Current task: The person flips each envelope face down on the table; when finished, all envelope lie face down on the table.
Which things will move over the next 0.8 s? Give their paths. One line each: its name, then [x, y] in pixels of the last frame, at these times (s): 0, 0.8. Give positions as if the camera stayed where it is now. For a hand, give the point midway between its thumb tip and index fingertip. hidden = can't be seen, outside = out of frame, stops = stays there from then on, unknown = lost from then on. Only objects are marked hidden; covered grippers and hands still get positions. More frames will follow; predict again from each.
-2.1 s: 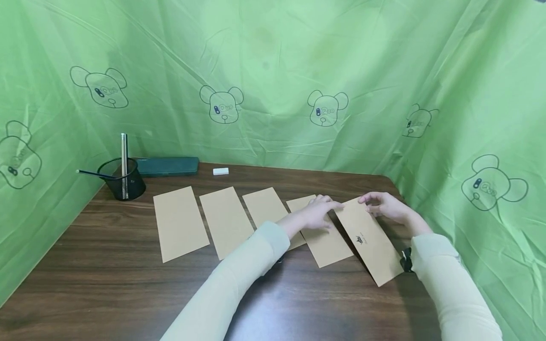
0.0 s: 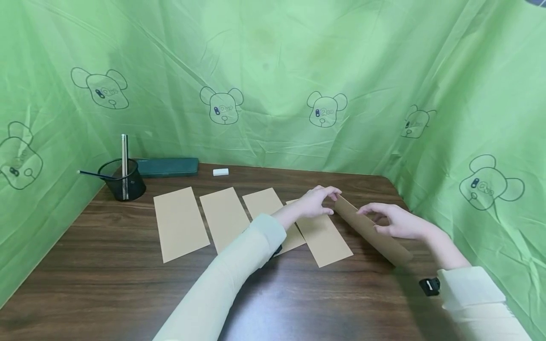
left hand: [338, 204] [327, 218]
right hand: [368, 222] [376, 215]

